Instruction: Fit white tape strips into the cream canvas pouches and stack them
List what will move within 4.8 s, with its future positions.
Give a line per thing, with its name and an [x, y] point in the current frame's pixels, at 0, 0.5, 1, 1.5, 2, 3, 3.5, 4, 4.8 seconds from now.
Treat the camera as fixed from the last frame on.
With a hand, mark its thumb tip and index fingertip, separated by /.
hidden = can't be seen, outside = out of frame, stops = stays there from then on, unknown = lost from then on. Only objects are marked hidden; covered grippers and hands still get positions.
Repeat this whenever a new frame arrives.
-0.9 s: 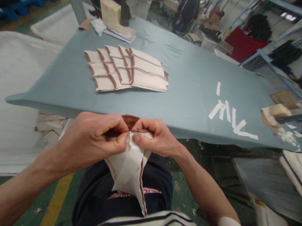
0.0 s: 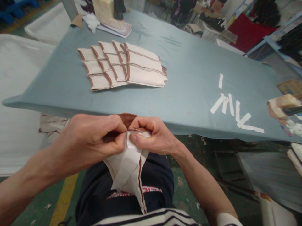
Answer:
cream canvas pouch with brown trim: [128, 159] [132, 158] [130, 158] [127, 158] [125, 158] [127, 157] [125, 158] [121, 158] [119, 157]
white tape strip: [127, 161] [131, 160] [130, 161] [125, 161] [126, 162] [125, 159] [125, 162] [122, 156] [120, 158]
left hand: [116, 131]/[116, 143] [121, 129]/[124, 139] [119, 127]/[124, 137] [114, 131]/[116, 141] [119, 129]/[120, 138] [119, 128]/[118, 143] [125, 130]/[120, 143] [119, 123]/[115, 140] [121, 132]/[109, 145]
right hand: [124, 143]/[134, 139] [125, 142]/[137, 136] [121, 144]/[135, 136] [119, 140]/[132, 137] [124, 138]/[133, 137] [133, 135]/[137, 136] [134, 137]/[135, 141] [130, 138]/[136, 139] [127, 140]/[130, 141]

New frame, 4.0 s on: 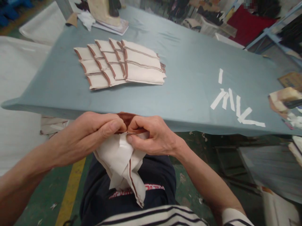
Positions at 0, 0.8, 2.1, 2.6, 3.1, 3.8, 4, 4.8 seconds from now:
cream canvas pouch with brown trim: [122, 156] [120, 155] [127, 156] [127, 155] [130, 159] [118, 156] [119, 159] [108, 164]
white tape strip: [123, 154] [121, 157] [126, 156] [128, 152] [133, 161] [121, 153] [124, 153] [117, 168]
left hand: [118, 121]/[115, 138] [121, 131]/[109, 143] [125, 135]/[115, 152] [127, 136]/[119, 148] [129, 140]/[130, 155] [107, 128]/[118, 147] [116, 134]/[112, 153] [129, 154]/[107, 158]
right hand: [130, 136]/[136, 137] [127, 138]/[130, 139] [123, 137]/[136, 145] [128, 135]/[137, 143] [119, 156]/[145, 148] [117, 140]/[138, 139] [119, 138]/[140, 138] [124, 140]/[131, 155]

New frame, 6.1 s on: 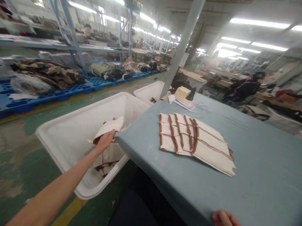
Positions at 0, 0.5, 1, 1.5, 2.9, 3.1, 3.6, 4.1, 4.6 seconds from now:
cream canvas pouch with brown trim: [213, 158] [213, 158] [208, 151] [236, 157] outside hidden hidden hidden outside

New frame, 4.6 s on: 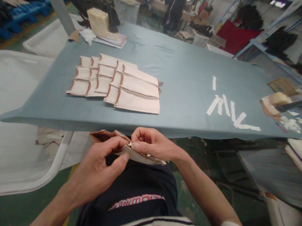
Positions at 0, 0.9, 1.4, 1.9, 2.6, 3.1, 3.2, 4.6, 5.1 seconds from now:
cream canvas pouch with brown trim: [132, 149] [123, 149] [130, 166] [131, 169] [135, 170] [134, 170] [136, 170] [132, 172] [129, 175]
left hand: [125, 150]/[130, 156] [125, 151]/[127, 160] [116, 161]/[114, 171] [117, 161]/[116, 172] [126, 159]/[118, 175] [131, 176]/[129, 192] [125, 174]/[122, 189] [122, 162]/[111, 178] [124, 169]/[114, 184]
right hand: [122, 155]/[134, 147] [125, 155]/[126, 155] [120, 156]/[111, 162] unknown

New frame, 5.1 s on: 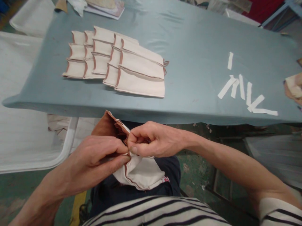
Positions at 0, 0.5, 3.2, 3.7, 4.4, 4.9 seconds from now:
cream canvas pouch with brown trim: [132, 157] [133, 158] hidden hidden [151, 117] [150, 115]
white tape strip: [230, 60] [230, 60] [230, 55] [210, 57] [185, 89] [187, 84]
right hand: [133, 155]/[136, 154] [131, 145]/[137, 150] [224, 64]/[231, 64] [198, 71]/[202, 70] [187, 90]/[190, 89] [175, 79]/[175, 81]

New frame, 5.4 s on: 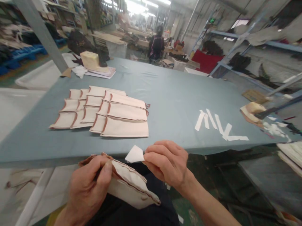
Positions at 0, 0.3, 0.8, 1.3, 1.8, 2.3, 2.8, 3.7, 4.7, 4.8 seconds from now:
cream canvas pouch with brown trim: [125, 183] [109, 203] [112, 220] [116, 217] [116, 214] [98, 213] [97, 210] [112, 194] [110, 194] [110, 193]
white tape strip: [136, 155] [113, 171] [129, 190] [119, 172] [118, 173] [112, 180] [109, 193] [121, 184] stops
left hand: [109, 161]/[110, 177] [103, 172]/[100, 180] [110, 175]/[112, 171] [122, 183]/[117, 177] [120, 180]/[114, 187] [80, 179]/[83, 207] [88, 197]/[94, 207] [113, 180]/[108, 195] [111, 181]/[110, 192] [112, 180]/[112, 190]
right hand: [143, 157]/[140, 161] [121, 173]/[116, 180] [120, 173]/[120, 192] [127, 177]/[124, 183] [104, 183]/[122, 181] [109, 177]/[116, 186] [108, 192]/[114, 201] [113, 179]/[120, 189] [114, 176]/[119, 189] [115, 175]/[119, 187]

